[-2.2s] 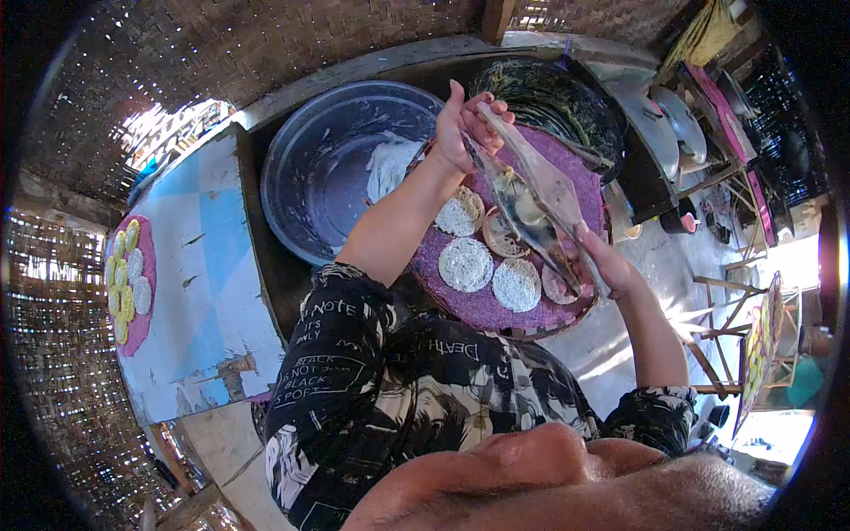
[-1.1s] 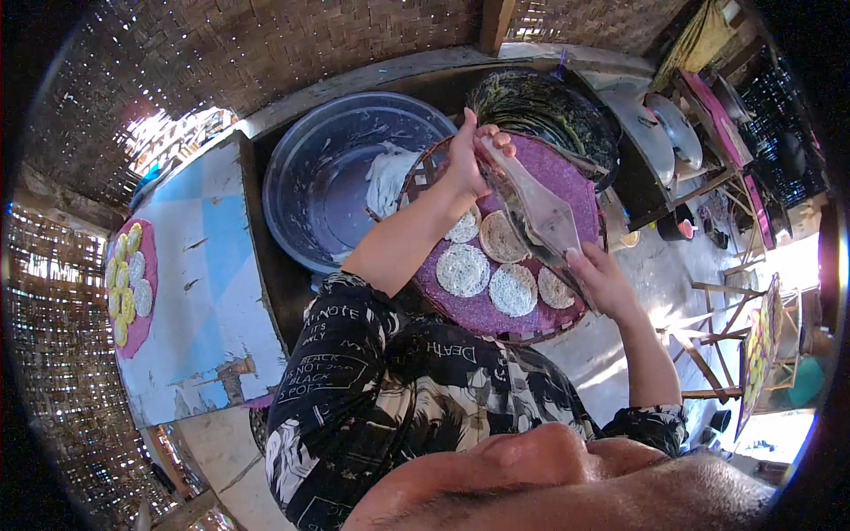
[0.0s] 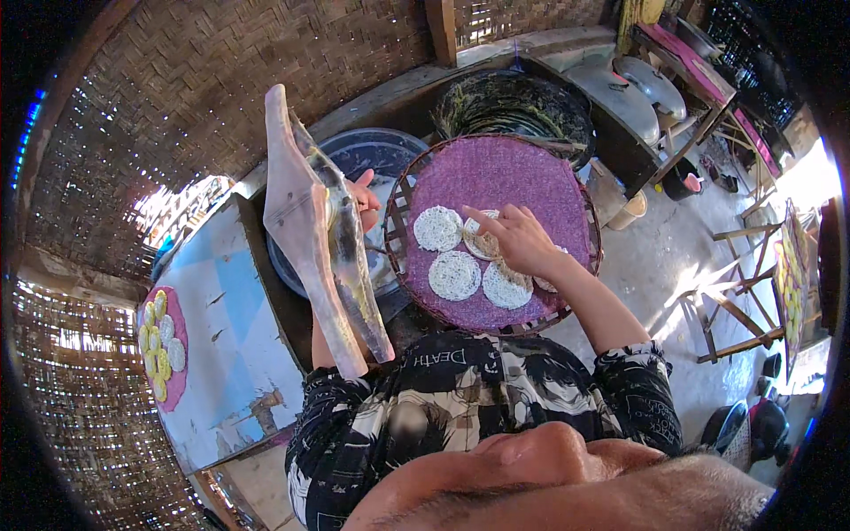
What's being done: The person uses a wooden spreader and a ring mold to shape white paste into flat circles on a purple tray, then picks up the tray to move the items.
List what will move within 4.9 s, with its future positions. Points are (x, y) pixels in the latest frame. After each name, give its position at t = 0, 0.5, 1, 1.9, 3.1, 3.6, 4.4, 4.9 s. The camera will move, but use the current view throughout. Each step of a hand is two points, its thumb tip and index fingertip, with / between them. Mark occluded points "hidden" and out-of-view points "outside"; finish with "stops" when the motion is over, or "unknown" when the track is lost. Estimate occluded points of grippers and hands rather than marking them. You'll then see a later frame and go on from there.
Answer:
wooden press plunger with white peg: (292, 212) (287, 220) (285, 223) (285, 229) (304, 234) (583, 208) (570, 217) (550, 204)
wooden press base with metal barrel: (340, 219) (336, 231) (335, 231) (334, 229) (359, 241) (543, 211) (552, 233) (537, 221)
thin ring mold: (483, 235) (483, 235) (490, 234) (538, 221) (526, 258) stops
round woven tray with purple cloth: (493, 235) (493, 235) (493, 235) (493, 235) (513, 230) (508, 247) stops
left hand: (371, 213)/(352, 212) (363, 219)/(351, 210) (369, 228)/(354, 214) (364, 222)/(351, 211) (392, 254)/(376, 229) (533, 239)/(542, 194) (467, 130)/(505, 130) (453, 118)/(485, 122)
right hand: (502, 241)/(469, 208) (513, 233)/(494, 195) (520, 223)/(525, 223) (564, 215)/(570, 214) (570, 303)/(555, 303) (588, 283)/(545, 288) (603, 236)/(591, 272) (585, 226)/(588, 247)

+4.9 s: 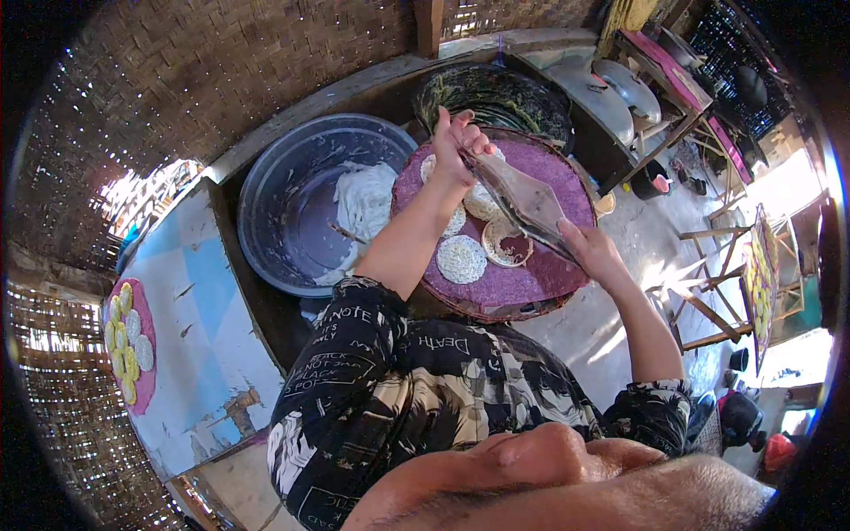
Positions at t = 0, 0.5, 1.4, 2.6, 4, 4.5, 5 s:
wooden press plunger with white peg: (531, 200) (519, 221) (529, 183) (110, 280) (103, 267) (120, 290) (181, 327)
wooden press base with metal barrel: (517, 216) (504, 236) (484, 315) (73, 381) (80, 356) (62, 350) (99, 299)
wooden spatula stick: (347, 234) (347, 234) hidden (366, 256) (383, 249) (388, 251) (387, 184)
left hand: (437, 108)/(470, 115) (426, 121)/(458, 138) (482, 193)/(480, 174) (69, 358)/(61, 325) (61, 322)/(67, 279) (52, 334)/(62, 314) (108, 289)/(105, 256)
right hand: (565, 224)/(565, 244) (551, 247)/(551, 270) (451, 248)/(425, 235) (377, 229)/(375, 219) (400, 219)/(392, 212) (406, 241)/(423, 227) (479, 194)/(482, 199)

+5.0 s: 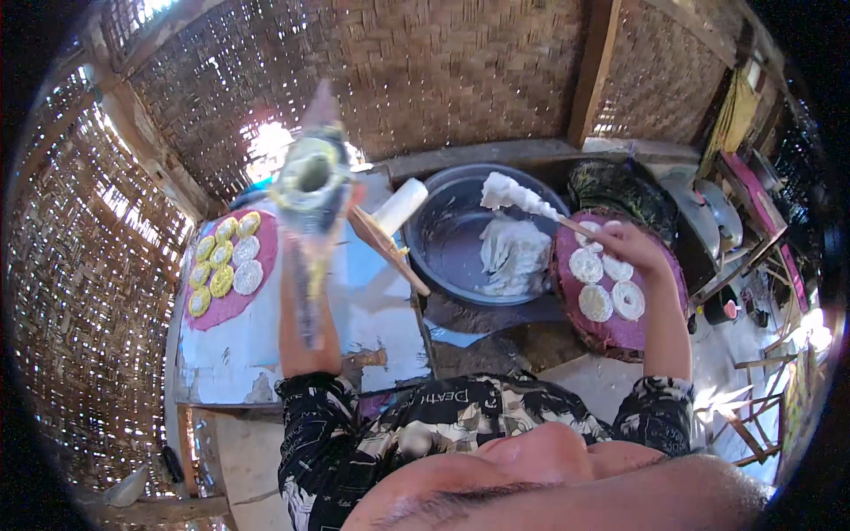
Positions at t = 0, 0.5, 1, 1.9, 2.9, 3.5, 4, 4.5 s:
wooden press plunger with white peg: (380, 239) (459, 248) (504, 247) (521, 248) (530, 213) (502, 233) (537, 214) (524, 208)
wooden press base with metal barrel: (312, 183) (508, 195) (556, 202) (570, 197) (523, 177) (547, 191) (539, 143) (514, 146)
wooden spatula stick: (545, 211) (601, 224) (631, 240) (658, 240) (635, 212) (616, 214) (600, 131) (575, 151)
left hand: (336, 179)/(335, 160) (515, 205)/(515, 167) (557, 211)/(560, 182) (575, 207)/(572, 178) (533, 182)/(533, 159) (550, 198)/(550, 170) (536, 134)/(539, 127) (503, 119)/(522, 120)
right hand: (592, 238)/(591, 246) (655, 269)/(653, 253) (661, 269)/(673, 246) (697, 274)/(705, 254) (681, 255)/(687, 243) (647, 240)/(651, 218) (646, 213)/(651, 197) (622, 209)/(632, 199)

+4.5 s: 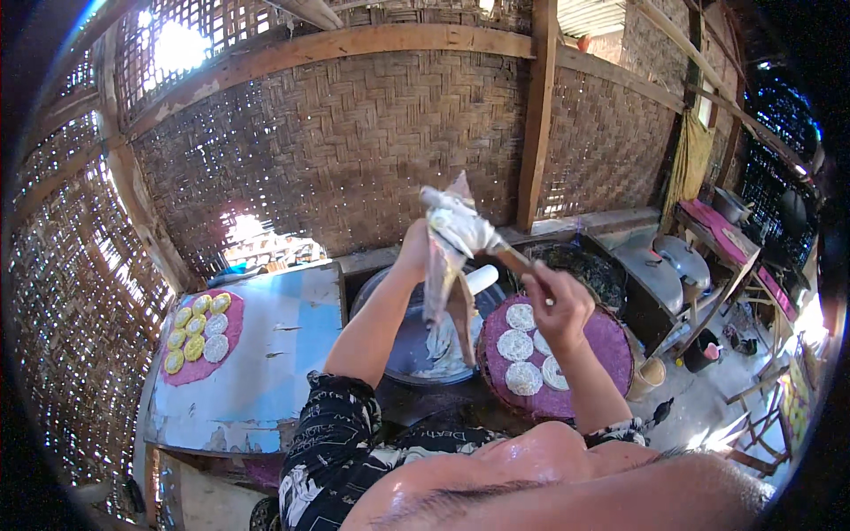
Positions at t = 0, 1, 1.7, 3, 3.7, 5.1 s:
wooden press plunger with white peg: (460, 295) (422, 288) (375, 295) (323, 275) (520, 326) (604, 320)
wooden press base with metal barrel: (448, 242) (389, 226) (323, 229) (226, 280) (447, 260) (550, 327)
wooden spatula stick: (486, 239) (470, 275) (454, 307) (462, 345) hidden hidden
left hand: (438, 218)/(455, 217) (399, 225)/(404, 210) (318, 246)/(336, 248) (243, 291)/(241, 265) (467, 257)/(484, 229) (535, 314)/(559, 258)
right hand: (535, 281)/(543, 271) (521, 294)/(526, 284) (498, 327)/(500, 315) (454, 377)/(454, 371) (569, 331)/(493, 329) (619, 374)/(573, 370)

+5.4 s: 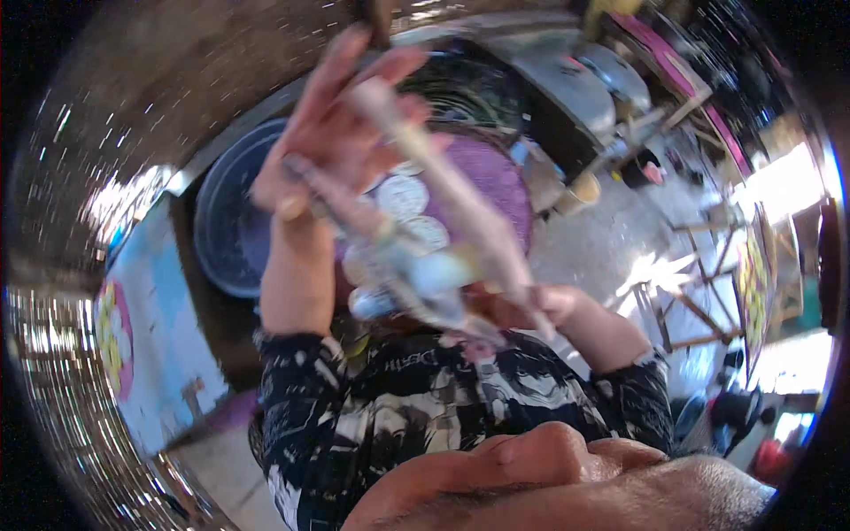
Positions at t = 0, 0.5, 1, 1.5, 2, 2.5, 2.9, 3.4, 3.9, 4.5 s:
wooden press plunger with white peg: (485, 232) (495, 177) (461, 187) (452, 197) (491, 153) (227, 300) (176, 367) (171, 380) (174, 377) (188, 360)
wooden press base with metal barrel: (405, 265) (449, 212) (439, 213) (434, 222) (447, 171) (266, 277) (216, 334) (216, 350) (221, 347) (237, 329)
thin ring mold: (420, 250) (420, 250) (420, 250) (420, 250) (420, 250) (420, 250) (425, 243) (484, 261) (397, 258) (397, 258)
left hand: (294, 205)/(368, 35) (344, 85)/(393, 83) (337, 120)/(362, 130) (328, 124)/(356, 137) (396, 158)/(424, 135) (283, 244)/(284, 239) (250, 312)/(219, 293) (254, 336)/(220, 298) (262, 335)/(229, 293) (285, 318)/(251, 279)
right hand: (544, 284)/(457, 315) (534, 216)/(484, 238) (500, 211)/(491, 237) (487, 228)/(483, 246) (519, 224)/(493, 186) (454, 212)/(463, 209) (448, 215)/(456, 209) (511, 234)/(517, 231) (520, 211)/(527, 206) (530, 232)/(529, 225)

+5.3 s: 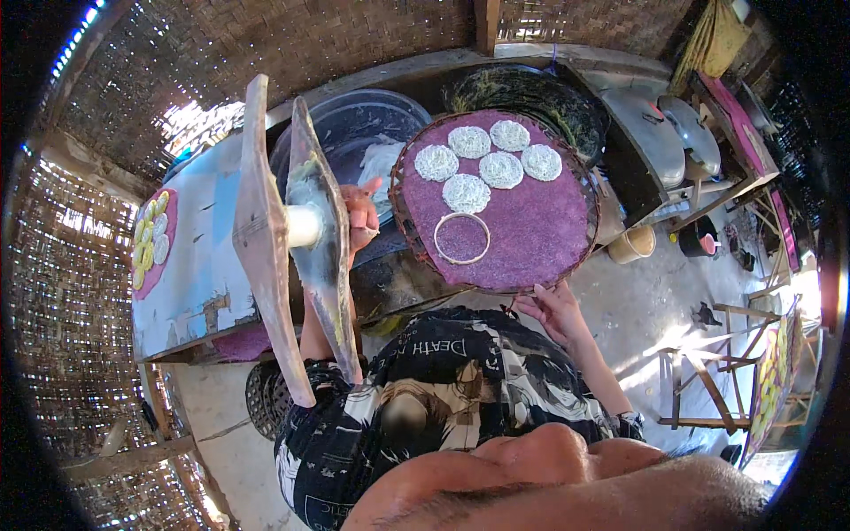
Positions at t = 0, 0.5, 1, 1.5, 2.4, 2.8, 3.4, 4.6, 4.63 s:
wooden press plunger with white peg: (262, 232) (543, 192) (517, 189) (483, 185) (487, 200) (516, 165) (259, 258) (402, 206) (427, 196)
wooden press base with metal barrel: (320, 223) (492, 198) (488, 216) (470, 210) (474, 218) (491, 177) (295, 258) (369, 207) (395, 198)
thin ring mold: (462, 238) (462, 238) (462, 238) (462, 238) (462, 238) (462, 238) (469, 236) (513, 224) (513, 224)
left hand: (370, 237)/(356, 208) (481, 215)/(492, 163) (392, 110)/(433, 108) (367, 118)/(398, 112) (377, 123)/(411, 128) (427, 150)/(461, 137) (315, 219)/(306, 210) (386, 197)/(373, 182) (411, 198)/(395, 181)
right hand: (539, 289)/(540, 271) (571, 257)/(514, 254) (560, 199)/(533, 245) (523, 204)/(514, 231) (524, 226)/(533, 236) (549, 205)/(539, 193) (496, 223)/(503, 223) (522, 212)/(515, 206) (514, 221)/(495, 219)

